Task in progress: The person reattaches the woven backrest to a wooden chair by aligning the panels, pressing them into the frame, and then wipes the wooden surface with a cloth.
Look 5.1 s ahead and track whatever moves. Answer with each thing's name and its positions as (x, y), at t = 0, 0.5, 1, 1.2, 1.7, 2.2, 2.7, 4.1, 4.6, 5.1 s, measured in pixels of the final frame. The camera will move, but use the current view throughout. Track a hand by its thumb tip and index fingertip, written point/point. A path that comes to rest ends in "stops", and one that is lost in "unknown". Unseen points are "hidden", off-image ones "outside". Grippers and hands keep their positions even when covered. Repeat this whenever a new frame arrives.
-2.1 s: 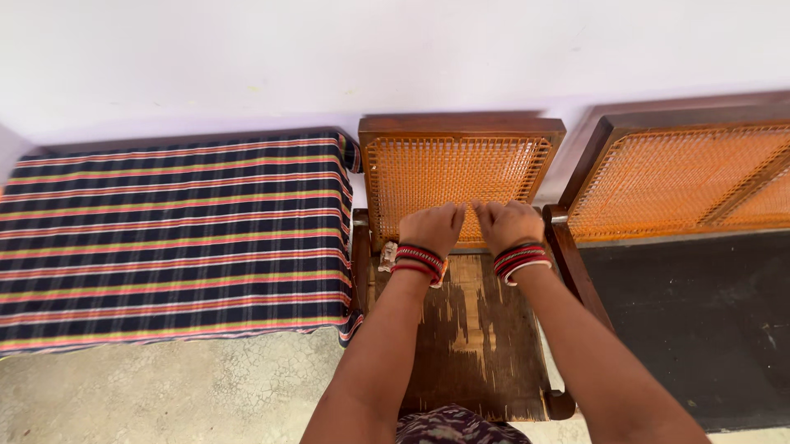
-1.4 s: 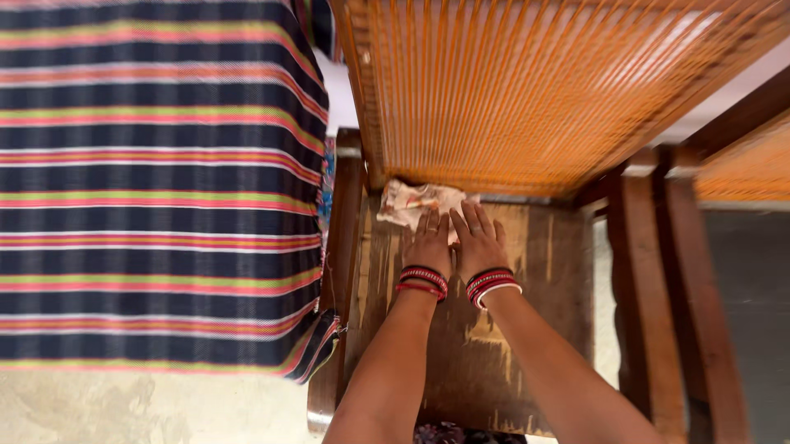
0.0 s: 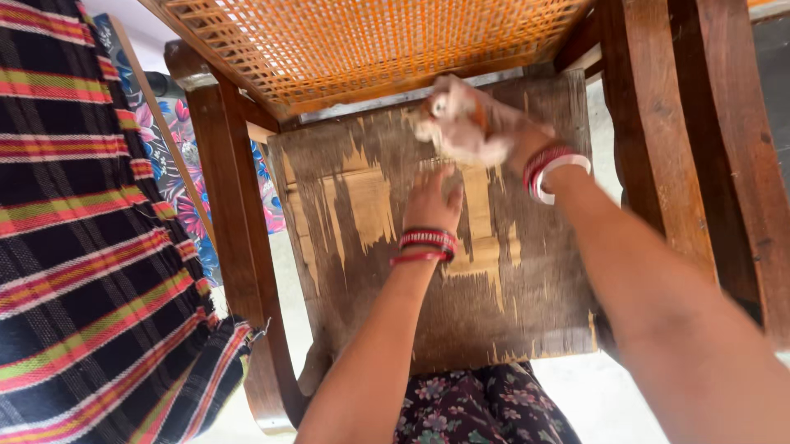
pink and orange cloth: (467, 123) (497, 398) hidden hidden hidden hidden hidden hidden outside outside
left hand: (460, 192)/(445, 173) (475, 312)/(466, 300) (450, 300)/(448, 272) (457, 292)/(453, 271) (682, 259)/(677, 243) outside outside outside outside outside
right hand: (509, 171)/(504, 154) (486, 321)/(468, 311) (515, 323)/(508, 279) (504, 369)/(510, 311) outside outside outside outside outside outside

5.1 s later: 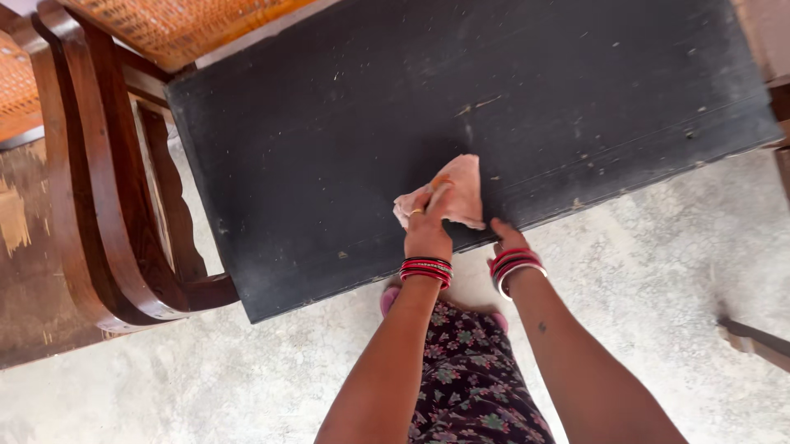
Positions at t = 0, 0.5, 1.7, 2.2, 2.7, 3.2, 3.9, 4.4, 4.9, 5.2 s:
pink and orange cloth: (447, 195) (441, 205) (463, 226) (283, 242) (252, 253) (252, 253) (279, 259) (290, 225) (282, 243) (233, 219)
black rectangular seat mat: (457, 130) (457, 130) (457, 130) (457, 130) (457, 130) (457, 130) (457, 130) (457, 130) (461, 124) (449, 106)
left hand: (435, 224)/(448, 187) (457, 268)/(461, 218) (457, 242)/(448, 216) (295, 283)/(296, 292) (304, 269)/(314, 276) (301, 276)/(300, 280) (291, 258)/(298, 257) (288, 280)/(261, 304) (278, 285)/(272, 292) (244, 262)/(228, 262)
right hand: (496, 222)/(508, 228) (510, 207)/(508, 229) (523, 202)/(522, 210) (499, 205)/(500, 208) (505, 221)/(504, 224) (341, 307)/(318, 244) (322, 276)/(317, 246) (314, 258)/(314, 237) (315, 298)/(302, 274) (277, 317)/(269, 254)

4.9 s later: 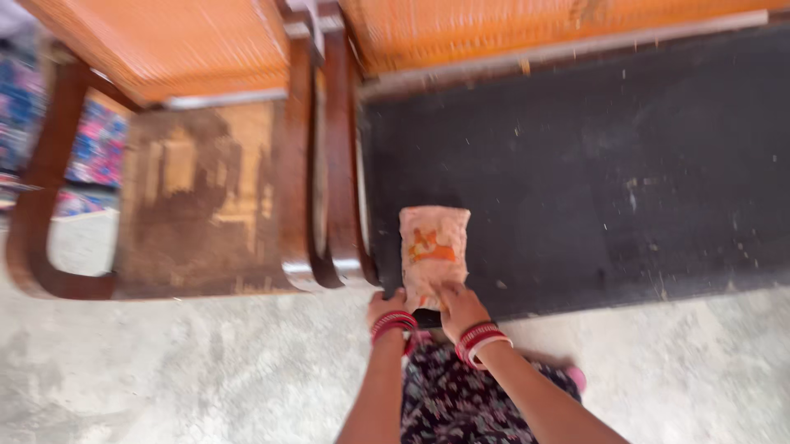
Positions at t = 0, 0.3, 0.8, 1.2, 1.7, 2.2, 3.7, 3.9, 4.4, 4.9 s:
pink and orange cloth: (433, 252) (450, 218) (477, 192) (511, 180) (545, 153) (615, 57) (553, 360) (561, 385) outside outside
black rectangular seat mat: (611, 185) (629, 168) (634, 168) (637, 188) (655, 182) (681, 155) (634, 223) (625, 230) (651, 288) (617, 443)
left hand: (403, 290)/(390, 295) (432, 258)/(407, 255) (464, 202)/(434, 210) (486, 176)/(454, 189) (495, 127)/(422, 136) outside/(527, 46) (417, 320)/(433, 314) (436, 345)/(439, 340) outside outside
right hand: (448, 309)/(439, 284) (454, 314)/(463, 256) (495, 251)/(506, 233) (524, 237)/(526, 219) (556, 222)/(560, 208) (625, 209)/(665, 196) outside/(590, 430) outside outside outside

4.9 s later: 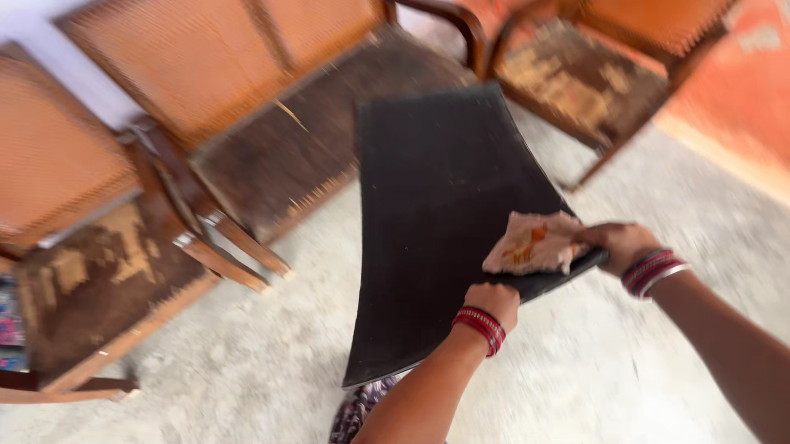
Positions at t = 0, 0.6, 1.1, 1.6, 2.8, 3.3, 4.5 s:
pink and orange cloth: (535, 244) (626, 402) (561, 377) (561, 389) outside (416, 389) (298, 189)
black rectangular seat mat: (444, 222) (477, 304) stops
left hand: (505, 304)/(504, 306) (600, 393)/(573, 340) (574, 422)/(548, 338) (570, 434)/(545, 346) (530, 405)/(518, 345) (403, 351)/(397, 295) (291, 198)/(274, 166)
right hand: (585, 256)/(573, 243) (625, 373)/(616, 369) (562, 378)/(553, 345) (560, 393)/(554, 362) (547, 422)/(535, 362) (411, 364)/(410, 309) (303, 174)/(299, 153)

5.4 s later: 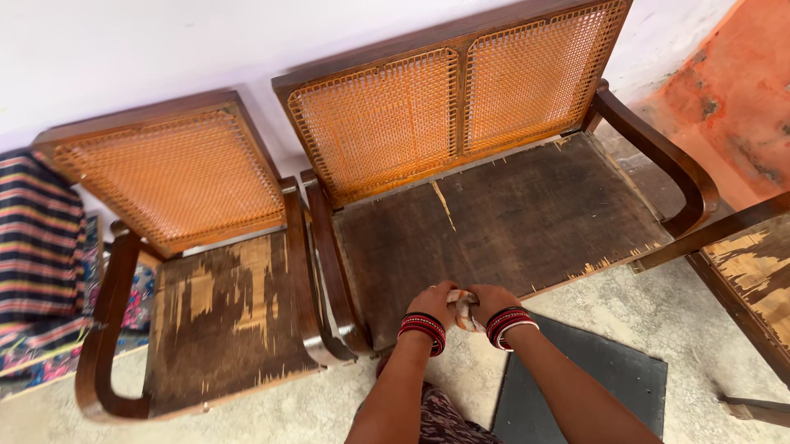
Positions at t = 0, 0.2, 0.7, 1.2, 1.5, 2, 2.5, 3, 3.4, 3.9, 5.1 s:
pink and orange cloth: (463, 308) (471, 298) (518, 284) (524, 281) (519, 275) (518, 269) (510, 233) (500, 234) (501, 235) (504, 236) (497, 225)
left hand: (451, 307)/(452, 287) (458, 301)/(452, 271) (495, 303)/(484, 280) (515, 308)/(506, 285) (518, 294)/(508, 272) (508, 284)/(494, 269) (497, 258)/(484, 241) (505, 270)/(505, 250) (515, 267)/(510, 249) (518, 266)/(516, 251) (570, 271)/(577, 245)
right hand: (472, 306)/(466, 289) (493, 291)/(486, 278) (553, 275)/(541, 263) (555, 276)/(543, 264) (529, 286)/(520, 273) (508, 289)/(501, 264) (499, 259)/(494, 241) (503, 276)/(504, 253) (557, 257)/(551, 254) (555, 255)/(544, 250) (579, 269)/(603, 255)

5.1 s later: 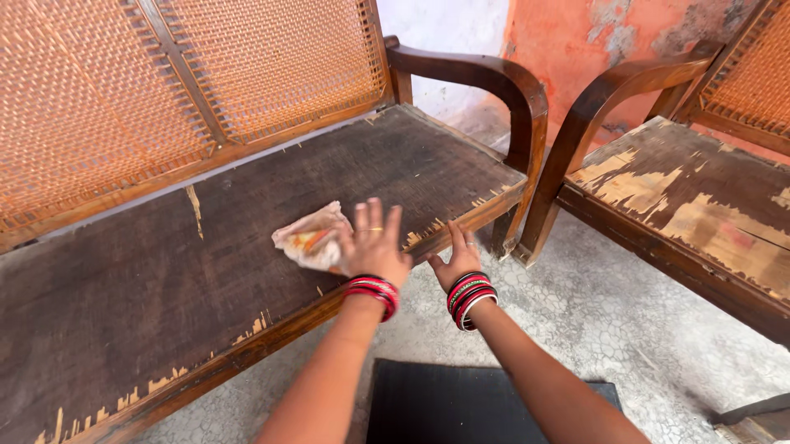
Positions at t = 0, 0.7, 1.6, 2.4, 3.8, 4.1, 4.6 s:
wooden armchair with woven backrest: (697, 191) (697, 191) (712, 221) (735, 265) (750, 270) (759, 263) (763, 253)
left hand: (405, 257)/(395, 208) (754, 310)/outside outside (695, 318)/(717, 269) (651, 298)/(693, 260) (652, 290)/(700, 258) (655, 289)/(702, 259)
right hand: (430, 258)/(453, 222) outside outside outside (687, 314)/(733, 265) (687, 305)/(726, 270) (689, 299)/(727, 264)

